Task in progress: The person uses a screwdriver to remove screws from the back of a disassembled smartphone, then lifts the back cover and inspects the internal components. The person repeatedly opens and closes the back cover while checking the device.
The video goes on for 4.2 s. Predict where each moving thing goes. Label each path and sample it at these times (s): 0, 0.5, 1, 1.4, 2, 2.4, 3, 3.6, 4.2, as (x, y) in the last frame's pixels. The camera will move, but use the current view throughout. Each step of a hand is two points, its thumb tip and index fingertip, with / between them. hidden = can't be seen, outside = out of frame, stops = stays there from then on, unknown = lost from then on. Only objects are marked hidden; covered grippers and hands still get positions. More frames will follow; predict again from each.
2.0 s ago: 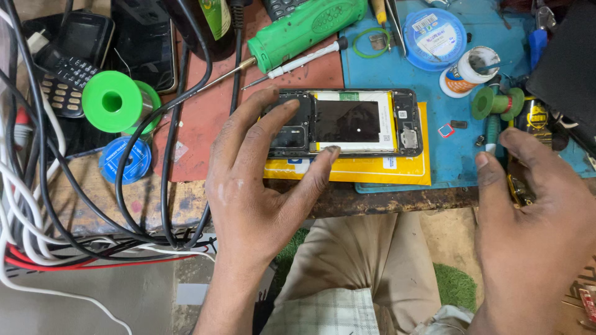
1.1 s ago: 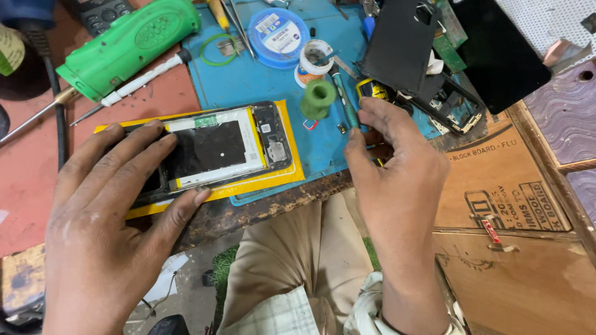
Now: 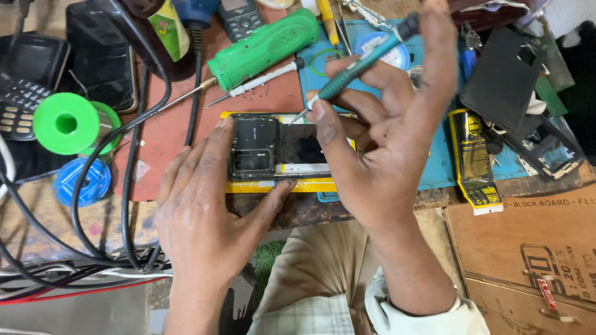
teal precision screwdriver: (352, 73) (299, 60) (295, 60) (291, 58) (293, 54) (286, 59) (369, 32) (408, 20) hidden
left hand: (286, 184)/(221, 122) (292, 181)/(234, 122) (298, 179)/(258, 140) stops
right hand: (323, 106)/(437, 17) (287, 99)/(339, 18) (295, 83)/(343, 5) (288, 78)/(328, 17) (290, 84)/(334, 17) (279, 85)/outside (386, 34)/outside outside/(401, 4) outside/(431, 24)

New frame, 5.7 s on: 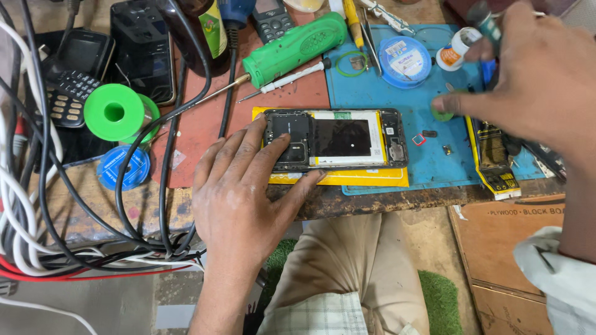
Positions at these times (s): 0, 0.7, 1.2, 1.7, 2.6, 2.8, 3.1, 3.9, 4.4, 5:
teal precision screwdriver: (490, 30) (380, 88) (345, 89) (343, 90) (332, 92) (336, 86) (345, 86) (347, 86) (347, 85) (359, 77)
small dark green wire spool: (449, 106) (456, 83) stops
right hand: (446, 101)/(493, 48) (358, 109)/(381, 48) (334, 113)/(387, 50) (323, 117)/(379, 45) (319, 119)/(363, 47) (321, 112)/(370, 35) (328, 118)/(390, 34) (325, 118)/(392, 38) (329, 116)/(396, 32) (338, 107)/(411, 23)

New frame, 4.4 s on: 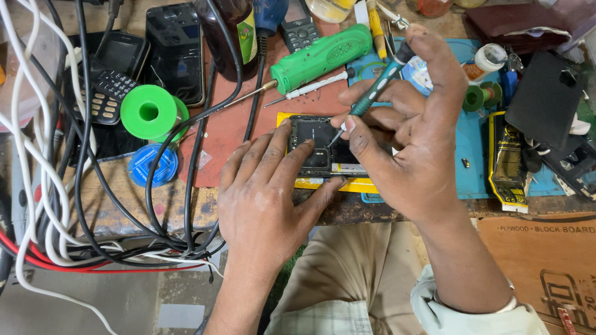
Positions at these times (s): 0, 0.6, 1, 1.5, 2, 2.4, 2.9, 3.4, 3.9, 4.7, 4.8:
teal precision screwdriver: (371, 95) (384, 88) (375, 123) (352, 131) (330, 139) (330, 138) (341, 137) (342, 137) (363, 133) (331, 139) (331, 139)
disassembled smartphone: (346, 146) (350, 146) (348, 146) (349, 147) (356, 147) (355, 145) (357, 149) (357, 147) (356, 148) (357, 149) (362, 148)
left hand: (337, 183)/(305, 142) (338, 182)/(306, 144) (338, 183)/(307, 144) (331, 184)/(305, 141) (323, 185)/(308, 140) (322, 186)/(309, 139) (330, 184)/(309, 140) (329, 182)/(309, 137) (340, 180)/(308, 133) (335, 186)/(308, 138) (332, 188)/(310, 138)
right hand: (350, 124)/(423, 46) (359, 116)/(439, 38) (354, 151)/(425, 81) (336, 162)/(396, 87) (324, 166)/(358, 101) (328, 161)/(366, 99) (335, 162)/(380, 112) (329, 156)/(381, 89) (344, 160)/(414, 92) (327, 164)/(357, 108) (335, 165)/(366, 104)

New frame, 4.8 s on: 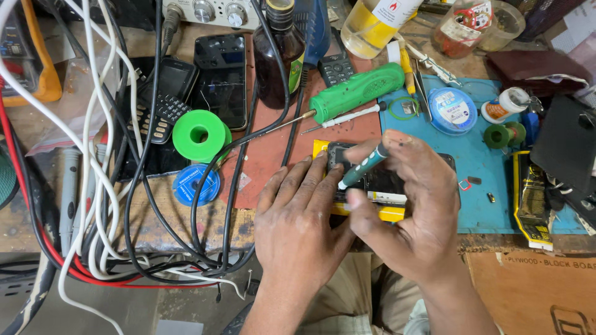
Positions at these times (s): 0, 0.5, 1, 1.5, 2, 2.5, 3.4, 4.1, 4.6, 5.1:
teal precision screwdriver: (363, 167) (374, 166) (375, 162) (367, 168) (378, 141) (381, 143) (396, 111) (373, 114) (362, 111) (364, 112)
left hand: (354, 213)/(336, 164) (362, 211)/(337, 164) (362, 206)/(287, 131) (348, 206)/(270, 129) (355, 210)/(277, 132) (358, 207)/(282, 131) (363, 211)/(284, 131) (363, 209)/(331, 178) stops
right hand: (363, 192)/(402, 138) (364, 186)/(418, 131) (367, 180)/(424, 126) (341, 195)/(408, 136) (359, 166)/(432, 108) (361, 163)/(438, 107) (380, 132)/(454, 72) (358, 138)/(414, 73) (355, 131)/(388, 78) (351, 134)/(390, 75)

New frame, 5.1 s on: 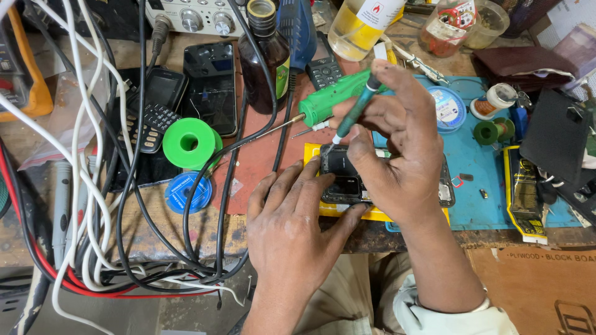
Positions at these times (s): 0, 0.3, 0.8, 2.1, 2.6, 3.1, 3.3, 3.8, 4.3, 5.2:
teal precision screwdriver: (354, 114) (351, 112) (355, 109) (372, 112) (382, 106) (346, 132) (329, 145) (312, 147) (326, 131) (470, 68)
right hand: (342, 135)/(377, 76) (346, 134)/(383, 73) (345, 132)/(383, 75) (358, 132)/(421, 74) (379, 134)/(401, 56) (324, 153)/(331, 84) (326, 157)/(317, 97) (338, 164)/(302, 99) (336, 165)/(295, 83) (454, 97)/(475, 28)

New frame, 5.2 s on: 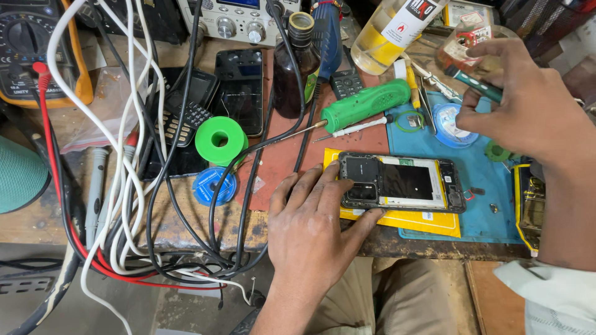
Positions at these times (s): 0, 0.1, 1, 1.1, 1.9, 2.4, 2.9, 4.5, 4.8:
teal precision screwdriver: (482, 88) (481, 96) (536, 157) (529, 160) (514, 143) (504, 144) (504, 143) (503, 146) (491, 146)
disassembled smartphone: (401, 182) (401, 183) (397, 183) (396, 183) (391, 189) (389, 190) (390, 190) (384, 191) (385, 191)
left hand: (377, 212)/(344, 184) (377, 212)/(344, 184) (373, 214)/(341, 183) (371, 214)/(339, 184) (370, 212)/(344, 184) (378, 215)/(339, 182) (379, 216)/(340, 184) (371, 216)/(330, 184) (371, 216)/(332, 184)
right hand: (466, 115)/(489, 51) (463, 121)/(486, 54) (520, 161)/(546, 146) (512, 167)/(585, 142) (485, 157)/(564, 132) (480, 154)/(552, 119) (490, 155)/(556, 123) (480, 162)/(567, 129) (464, 160)/(549, 124)

